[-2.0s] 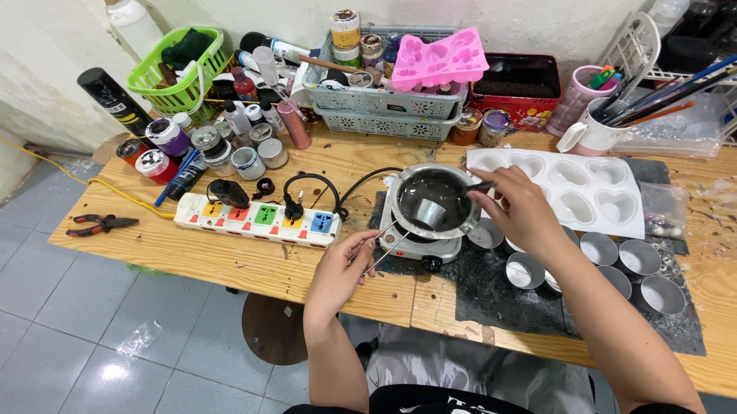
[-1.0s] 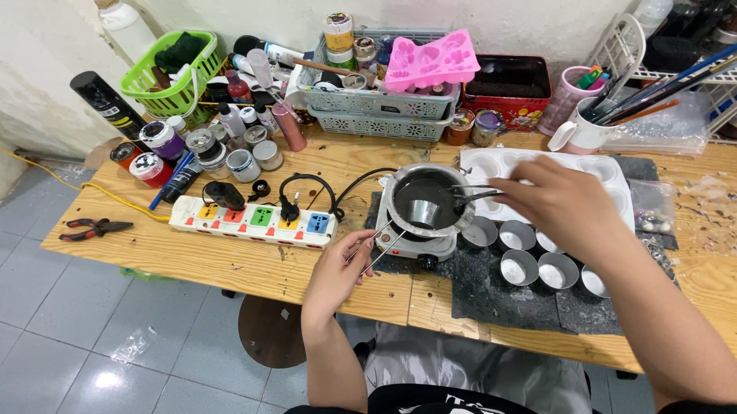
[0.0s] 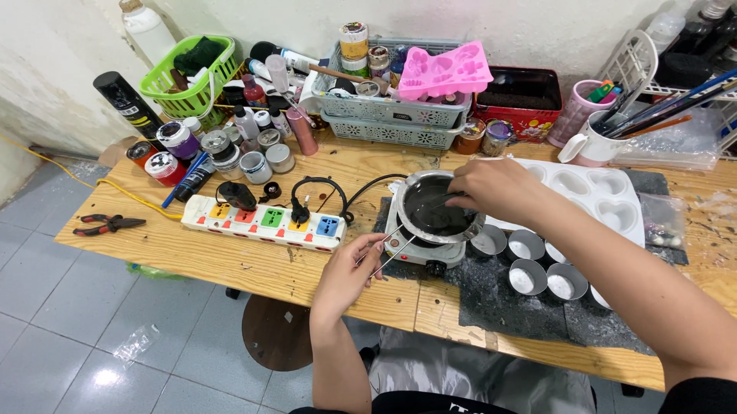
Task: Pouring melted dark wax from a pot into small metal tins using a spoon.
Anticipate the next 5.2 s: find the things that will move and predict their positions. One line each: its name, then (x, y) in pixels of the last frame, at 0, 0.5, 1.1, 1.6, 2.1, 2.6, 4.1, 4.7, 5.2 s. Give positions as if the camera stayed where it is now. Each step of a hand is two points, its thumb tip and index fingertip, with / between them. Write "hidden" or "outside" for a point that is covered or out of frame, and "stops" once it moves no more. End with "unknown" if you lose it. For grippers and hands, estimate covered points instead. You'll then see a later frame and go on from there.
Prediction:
small round metal tin: (443, 214) (449, 213) (442, 214) (457, 214) (465, 217) (466, 217) (471, 217) (455, 208) (466, 178)
metal tweezers: (450, 204) (442, 199) (466, 208) (490, 216) (498, 227) (498, 228) (504, 235) (489, 217) (494, 168)
right hand: (451, 206)/(457, 193) (451, 196)/(458, 187) (455, 198)/(469, 189) (498, 230)/(503, 221) (503, 232)/(510, 227) (502, 234)/(510, 234) (503, 235)/(519, 250) (492, 223)/(511, 231) (495, 173)/(514, 169)

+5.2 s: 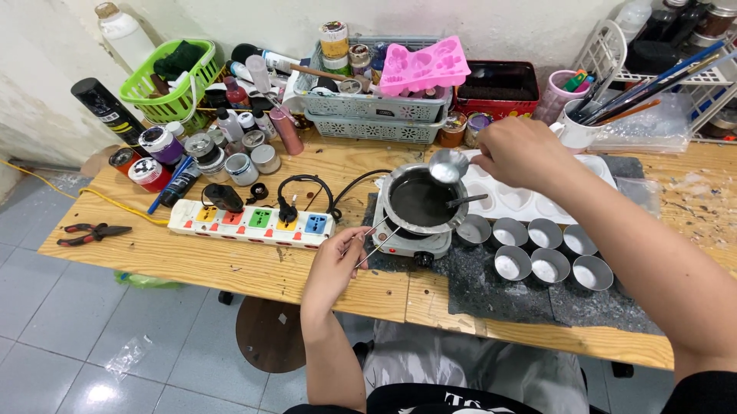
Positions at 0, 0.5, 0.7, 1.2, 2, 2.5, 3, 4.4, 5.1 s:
small round metal tin: (448, 167) (502, 213) (482, 255) (471, 264) stops
small round metal tin: (473, 229) (473, 229) (473, 229) (473, 229) (503, 182) (432, 190) (416, 187) stops
metal tweezers: (474, 156) (525, 193) (505, 240) (508, 216) (544, 170) (462, 172) (480, 161) (499, 194) (513, 156)
right hand: (476, 162)/(494, 156) (528, 192)/(547, 190) (508, 238)/(526, 236) (504, 219)/(523, 216) (539, 174)/(559, 177) (459, 174)/(477, 170) (475, 169)/(494, 163) (486, 203)/(483, 183) (531, 167)/(529, 152)

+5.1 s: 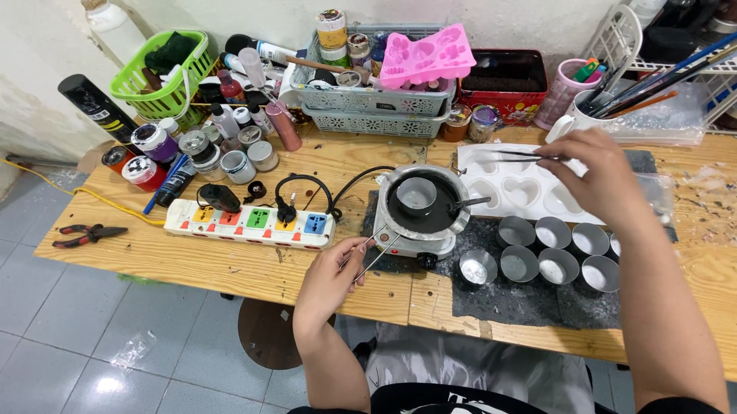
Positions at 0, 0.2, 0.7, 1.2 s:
metal tweezers: (524, 156) (478, 180) (460, 179) (460, 179)
left hand: (364, 249)/(374, 244) (363, 250)/(374, 243) (362, 251)/(375, 246) (355, 244)/(347, 225)
right hand: (543, 168)/(541, 152) (504, 176)/(496, 162) (498, 177)/(495, 158) (546, 278)/(555, 262)

